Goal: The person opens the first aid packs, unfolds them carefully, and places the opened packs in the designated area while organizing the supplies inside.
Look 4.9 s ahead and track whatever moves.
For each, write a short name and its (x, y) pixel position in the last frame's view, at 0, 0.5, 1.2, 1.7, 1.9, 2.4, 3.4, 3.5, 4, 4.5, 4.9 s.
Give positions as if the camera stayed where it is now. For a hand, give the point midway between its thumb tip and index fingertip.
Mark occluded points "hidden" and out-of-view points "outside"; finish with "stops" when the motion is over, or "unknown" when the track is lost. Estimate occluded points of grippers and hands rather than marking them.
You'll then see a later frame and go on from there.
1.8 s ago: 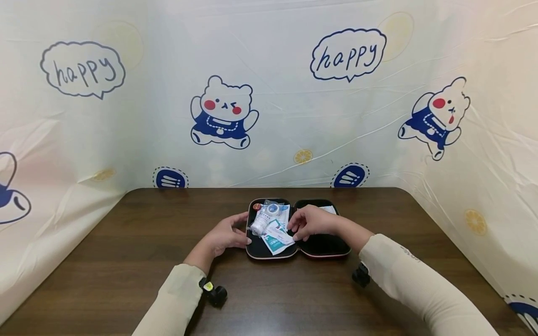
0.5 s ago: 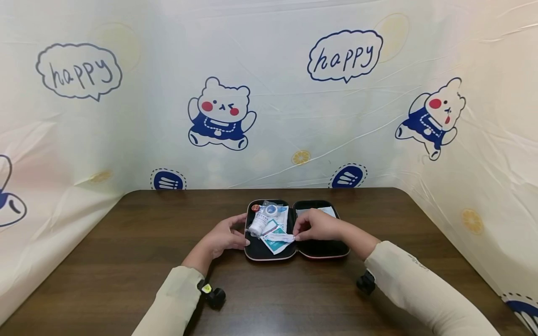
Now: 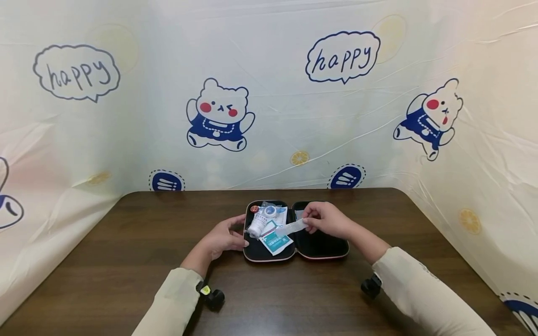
white adhesive bandage strip: (291, 228) (306, 220) (324, 213) (336, 215) (337, 221) (336, 226) (322, 229) (321, 229) (314, 231) stops
right hand: (296, 222) (312, 213) (331, 209) (343, 212) (343, 216) (339, 222) (325, 225) (325, 226) (319, 230) (323, 226) (314, 224)

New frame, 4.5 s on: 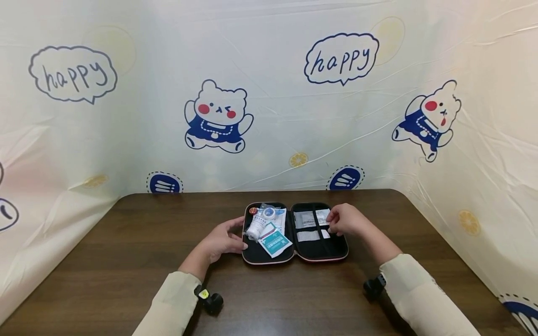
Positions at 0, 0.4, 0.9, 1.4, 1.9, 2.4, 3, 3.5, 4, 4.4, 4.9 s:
teal and white packet: (273, 241) (273, 241) (273, 241) (273, 241) (273, 241) (272, 241) (279, 237) (289, 231) (299, 227) (308, 224) (327, 222)
right hand: (322, 228) (313, 226) (294, 229) (278, 234) (275, 239) (274, 241) (282, 232) (291, 226) (301, 219) (311, 214) (325, 213)

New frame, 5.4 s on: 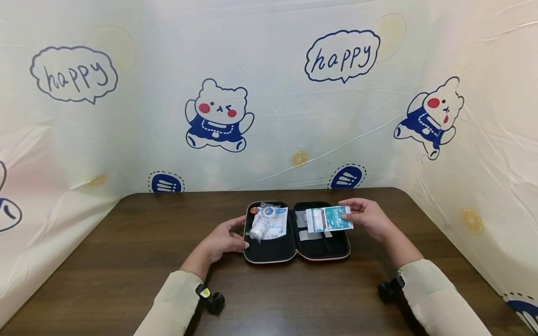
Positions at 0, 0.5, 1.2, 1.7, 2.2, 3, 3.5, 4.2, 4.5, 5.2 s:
teal and white packet: (330, 218) (343, 213) (339, 218) (332, 218) (325, 216) (321, 214) (318, 216) (317, 216) stops
right hand: (333, 211) (347, 205) (341, 211) (333, 211) (331, 209) (329, 210) (324, 212) (324, 210) (316, 206) (289, 204)

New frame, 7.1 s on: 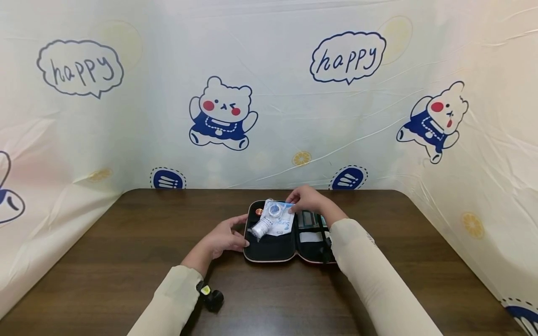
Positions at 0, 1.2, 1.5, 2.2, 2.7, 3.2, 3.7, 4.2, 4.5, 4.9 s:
white and blue surgical dressing packet: (278, 219) (290, 200) (294, 202) (304, 206) (320, 213) (339, 223) (348, 232) (344, 238) (339, 240) (333, 240)
right hand: (280, 208) (295, 196) (301, 197) (314, 201) (327, 203) (343, 209) (349, 216) (344, 223) (340, 225) (335, 224)

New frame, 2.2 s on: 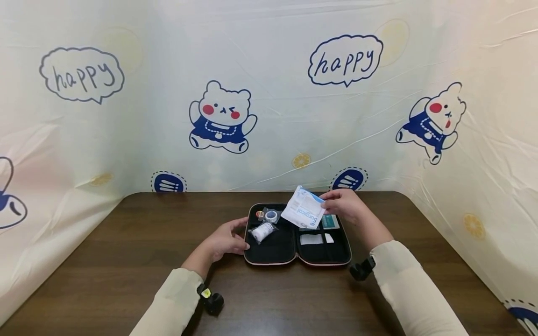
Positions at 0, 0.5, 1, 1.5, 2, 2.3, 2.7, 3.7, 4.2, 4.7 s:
white and blue surgical dressing packet: (303, 208) (320, 214) (339, 225) (348, 234) (344, 240) (340, 242) (333, 241) (324, 242) (320, 243) (320, 243)
right hand: (313, 203) (327, 205) (343, 211) (349, 218) (344, 224) (340, 227) (335, 226) (330, 227) (324, 228) (325, 229)

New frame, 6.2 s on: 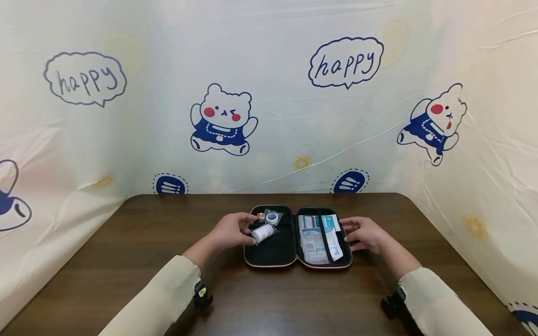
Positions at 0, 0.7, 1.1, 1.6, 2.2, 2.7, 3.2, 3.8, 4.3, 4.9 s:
left hand: (248, 231) (249, 231) (246, 235) (248, 228) (252, 219) (254, 221) (254, 217) (263, 227) (257, 225) (251, 225)

